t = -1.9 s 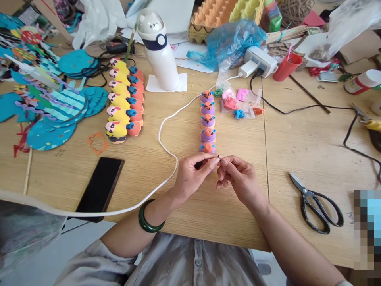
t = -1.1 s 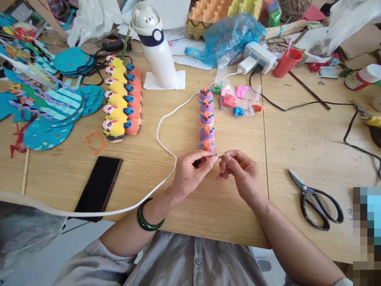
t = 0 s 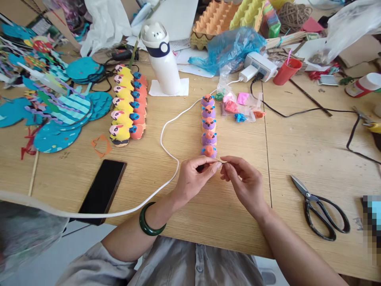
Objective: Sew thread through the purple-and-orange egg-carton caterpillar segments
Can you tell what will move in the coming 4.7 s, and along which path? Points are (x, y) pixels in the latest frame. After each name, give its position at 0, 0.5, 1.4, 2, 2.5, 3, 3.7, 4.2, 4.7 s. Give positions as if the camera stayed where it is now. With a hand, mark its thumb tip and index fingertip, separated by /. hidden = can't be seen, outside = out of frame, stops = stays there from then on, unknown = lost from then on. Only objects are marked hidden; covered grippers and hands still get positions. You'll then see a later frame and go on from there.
left hand: (221, 164)/(220, 166) (221, 162)/(220, 165) (222, 165)/(222, 174) (220, 165)/(221, 173) (219, 163)/(219, 173) (219, 165)/(221, 171) (220, 161)/(218, 173) (222, 161)/(212, 180) (223, 168)/(224, 161)
right hand: (225, 164)/(221, 160) (226, 166)/(220, 162) (224, 164)/(222, 165) (222, 166)/(220, 165) (223, 165)/(220, 163) (222, 166)/(221, 166) (223, 164)/(218, 163) (222, 168)/(219, 166) (227, 160)/(225, 170)

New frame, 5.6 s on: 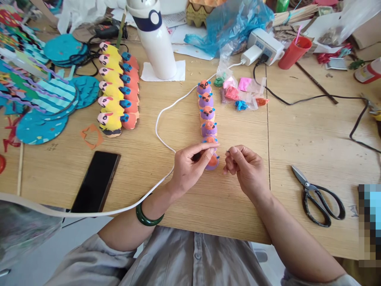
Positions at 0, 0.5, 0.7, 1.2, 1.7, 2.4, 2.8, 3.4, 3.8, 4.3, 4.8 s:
left hand: (215, 149)/(219, 146) (223, 157)/(224, 149) (223, 159)/(225, 156) (217, 155)/(223, 146) (215, 150)/(220, 145) (221, 155)/(223, 153) (216, 149)/(221, 146) (222, 156)/(224, 148) (221, 155)/(222, 156) (220, 152)/(219, 155) (221, 153)/(220, 162)
right hand: (231, 146)/(228, 157) (228, 148)/(227, 161) (226, 150)/(224, 162) (227, 149)/(226, 157) (231, 145)/(229, 159) (224, 151)/(223, 162) (230, 146)/(226, 160) (230, 145)/(230, 162) (228, 147)/(223, 164) (225, 153)/(224, 151) (223, 154)/(222, 154)

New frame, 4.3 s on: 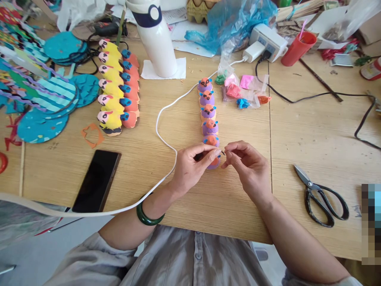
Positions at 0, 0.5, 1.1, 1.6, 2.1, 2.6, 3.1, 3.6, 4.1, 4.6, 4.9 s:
left hand: (221, 151)/(221, 154) (222, 152)/(221, 161) (220, 154)/(222, 155) (222, 153)/(221, 159) (219, 148)/(219, 153) (220, 151)/(224, 153) (220, 154)/(223, 153) (219, 154)/(221, 156) (220, 153)/(220, 159) (219, 152)/(220, 154) (206, 135)/(205, 137)
right hand: (226, 152)/(226, 150) (225, 153)/(224, 153) (225, 155)/(222, 154) (224, 157)/(219, 155) (223, 155)/(223, 151) (224, 151)/(226, 153) (223, 153)/(225, 153) (222, 153)/(222, 154) (223, 151)/(224, 155) (224, 150)/(223, 153) (228, 145)/(225, 149)

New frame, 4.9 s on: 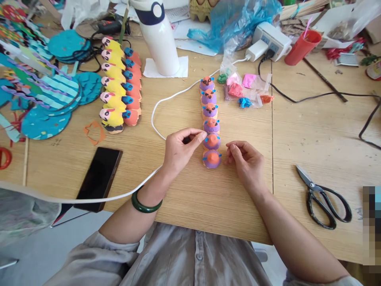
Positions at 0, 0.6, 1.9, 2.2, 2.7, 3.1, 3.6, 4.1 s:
small piece of black clay: (227, 145) (227, 144) (227, 144) (226, 144) (228, 145) (224, 146) (238, 147) (231, 153)
left hand: (207, 134)/(207, 136) (209, 125)/(208, 130) (206, 124)/(204, 126) (199, 122)/(201, 123) (204, 148)/(205, 141) (215, 151)/(210, 132) (219, 144)/(233, 130) (230, 155)/(236, 153)
right hand: (229, 144)/(227, 148) (229, 143)/(226, 146) (228, 144)/(225, 147) (228, 144)/(225, 146) (231, 145)/(228, 144) (230, 144)/(226, 145) (237, 153)/(235, 142) (233, 155)/(229, 152)

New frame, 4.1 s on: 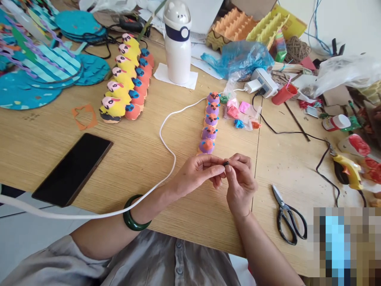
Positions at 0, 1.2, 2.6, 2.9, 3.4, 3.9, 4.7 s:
left hand: (226, 165)/(229, 165) (223, 162)/(217, 172) (222, 161)/(216, 172) (221, 161)/(215, 173) (219, 163)/(215, 170) (211, 144)/(216, 144) (204, 148)/(212, 143)
right hand: (227, 166)/(224, 163) (220, 169)/(220, 162) (220, 167)/(219, 163) (219, 167)/(218, 166) (219, 166)/(217, 166) (227, 158)/(222, 157) (228, 158)/(223, 159)

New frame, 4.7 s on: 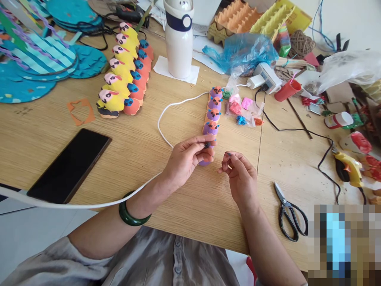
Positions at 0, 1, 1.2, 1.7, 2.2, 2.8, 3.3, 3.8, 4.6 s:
left hand: (207, 144)/(215, 139) (224, 162)/(232, 153) (223, 162)/(233, 155) (220, 161)/(230, 157) (226, 158)/(222, 165) (222, 153)/(219, 171) (217, 149)/(216, 165) (227, 163)/(229, 174) (226, 161)/(226, 159)
right hand: (231, 155)/(226, 155) (230, 157)/(224, 162) (229, 158)/(224, 164) (227, 157)/(220, 164) (228, 163)/(226, 153) (231, 159)/(227, 168) (233, 155)/(228, 168) (230, 154)/(227, 167) (230, 154)/(225, 169)

